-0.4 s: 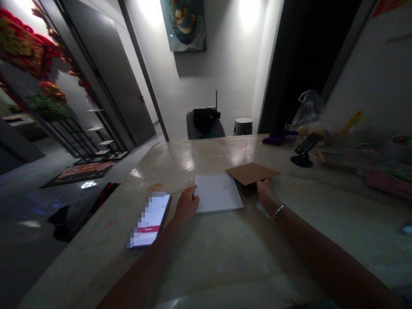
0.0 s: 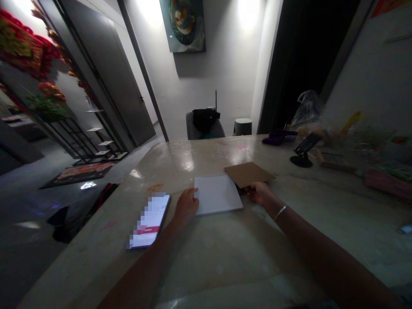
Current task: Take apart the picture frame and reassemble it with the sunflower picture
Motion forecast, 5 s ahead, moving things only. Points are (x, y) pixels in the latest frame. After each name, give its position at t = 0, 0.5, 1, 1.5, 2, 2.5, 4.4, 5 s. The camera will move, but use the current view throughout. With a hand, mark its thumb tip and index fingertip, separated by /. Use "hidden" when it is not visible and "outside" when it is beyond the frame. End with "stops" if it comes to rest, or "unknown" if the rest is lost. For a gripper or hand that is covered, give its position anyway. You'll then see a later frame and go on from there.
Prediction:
sunflower picture: (216, 193) (216, 193) (216, 193) (217, 193) (219, 193) (219, 192) (221, 180) (218, 189)
left hand: (194, 199)/(197, 189) (193, 199)/(198, 190) (193, 199)/(199, 190) (194, 199)/(199, 190) (200, 197)/(199, 187) (205, 199)/(203, 192) (204, 191)/(201, 182) (200, 188)/(195, 181)
right hand: (250, 187)/(250, 183) (253, 181)/(254, 180) (247, 182)/(244, 186) (238, 187)/(237, 189) (236, 190)/(233, 186) (234, 194)/(234, 190) (233, 187)/(230, 181) (223, 198)/(218, 191)

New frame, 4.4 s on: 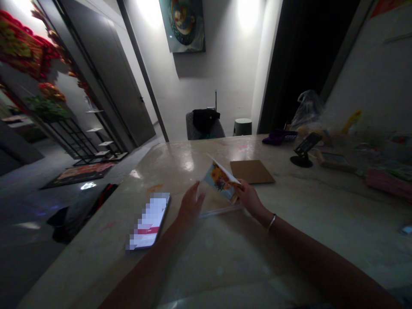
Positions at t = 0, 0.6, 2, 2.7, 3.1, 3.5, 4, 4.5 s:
sunflower picture: (221, 180) (218, 189) (218, 195) (219, 195) (219, 195) stops
left hand: (204, 192)/(201, 182) (199, 189)/(194, 181) (199, 197)/(200, 187) (203, 201)/(203, 192) (207, 212)/(202, 192) (204, 210)/(202, 192) (201, 201)/(201, 187) (201, 202)/(198, 190)
right hand: (233, 188)/(230, 182) (223, 198)/(218, 191) (237, 192)/(232, 192) (235, 198)/(233, 193) (240, 208)/(234, 191) (240, 208)/(235, 189) (254, 178)/(257, 171) (267, 170)/(274, 165)

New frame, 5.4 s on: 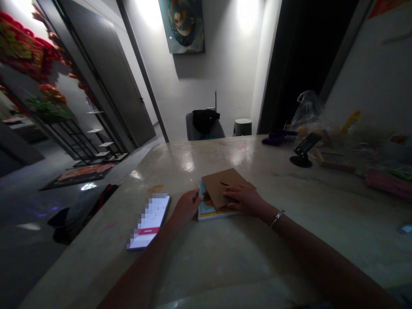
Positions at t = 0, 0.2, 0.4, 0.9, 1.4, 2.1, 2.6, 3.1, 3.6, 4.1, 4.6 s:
sunflower picture: (210, 205) (210, 205) (210, 205) (202, 201) hidden hidden hidden hidden hidden hidden hidden
left hand: (202, 197)/(204, 191) (202, 198)/(203, 192) (203, 200)/(202, 194) (205, 223)/(208, 201) (206, 221)/(207, 200) (207, 213)/(207, 199) (205, 212)/(204, 196) (205, 212)/(205, 197) (205, 212)/(206, 196) (205, 212)/(206, 197) (207, 200)/(206, 191)
right hand: (228, 205)/(223, 195) (233, 192)/(230, 187) (243, 183)/(243, 176) (242, 192)/(238, 183) (241, 190)/(239, 181) (237, 193)/(234, 183) (235, 193)/(235, 183) (239, 194)/(235, 186) (246, 207)/(236, 189) (241, 193)/(236, 190) (237, 188)/(233, 181)

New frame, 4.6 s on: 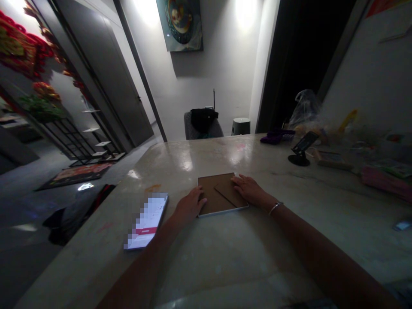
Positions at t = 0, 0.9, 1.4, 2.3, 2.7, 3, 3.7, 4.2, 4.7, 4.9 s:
brown backing board: (221, 192) (220, 193) (221, 192) (220, 193) (219, 193) (217, 179) hidden hidden hidden hidden
white picture frame: (221, 194) (220, 194) (221, 194) (220, 194) (219, 194) (216, 182) (228, 181) (223, 185) (222, 195) (222, 196)
sunflower picture: hidden hidden hidden hidden hidden hidden (228, 182) (223, 185) (222, 195) (222, 196)
left hand: (204, 199)/(204, 190) (203, 196)/(203, 189) (194, 187)/(185, 168) (198, 190)/(198, 195) (195, 189)/(195, 186) (193, 188)/(194, 182) (220, 215)/(215, 186) (214, 216)/(217, 199) (208, 204)/(208, 204) (207, 205)/(205, 208)
right hand: (235, 187)/(231, 180) (235, 187)/(231, 181) (242, 181)/(237, 163) (229, 191)/(226, 185) (228, 197)/(221, 188) (229, 188)/(225, 179) (224, 192)/(219, 188) (245, 180)/(240, 177) (241, 191)/(244, 194) (241, 193)/(246, 198)

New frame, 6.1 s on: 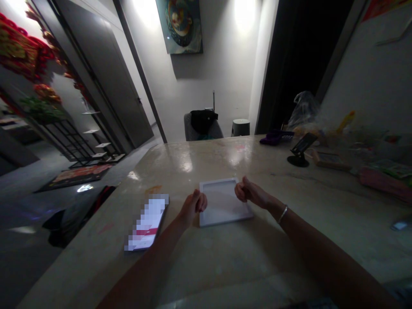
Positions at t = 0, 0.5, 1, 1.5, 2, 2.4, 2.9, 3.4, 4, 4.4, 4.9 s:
brown backing board: hidden hidden hidden hidden (212, 190) (219, 197) (221, 197) (224, 196) (226, 188) stops
white picture frame: (224, 202) (224, 202) (225, 198) (231, 186) (210, 191) (219, 199) (221, 198) (224, 197) (226, 190) stops
sunflower picture: (224, 202) (224, 202) (225, 198) (231, 187) hidden hidden hidden hidden hidden hidden hidden
left hand: (197, 189)/(199, 209) (192, 186)/(200, 200) (204, 191)/(207, 192) (213, 198)/(216, 191) (180, 180)/(199, 180) unknown
right hand: (243, 178)/(244, 198) (240, 178)/(241, 192) (240, 185)/(240, 183) (246, 170)/(242, 165) (232, 187)/(223, 185) (229, 190)/(224, 189) (228, 207)/(222, 191) (233, 201)/(226, 193) (234, 192)/(231, 187) stops

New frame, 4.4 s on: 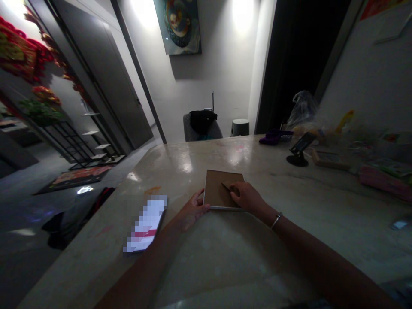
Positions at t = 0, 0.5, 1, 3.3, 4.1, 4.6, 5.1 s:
brown backing board: (225, 188) (226, 187) (220, 198) hidden (250, 174) stops
white picture frame: (225, 190) (226, 189) (220, 200) (220, 205) stops
left hand: (211, 206)/(207, 189) (210, 206)/(207, 189) (203, 201)/(198, 185) (198, 198)/(200, 189) (198, 199)/(199, 193) (204, 203)/(203, 196) (206, 206)/(202, 195)

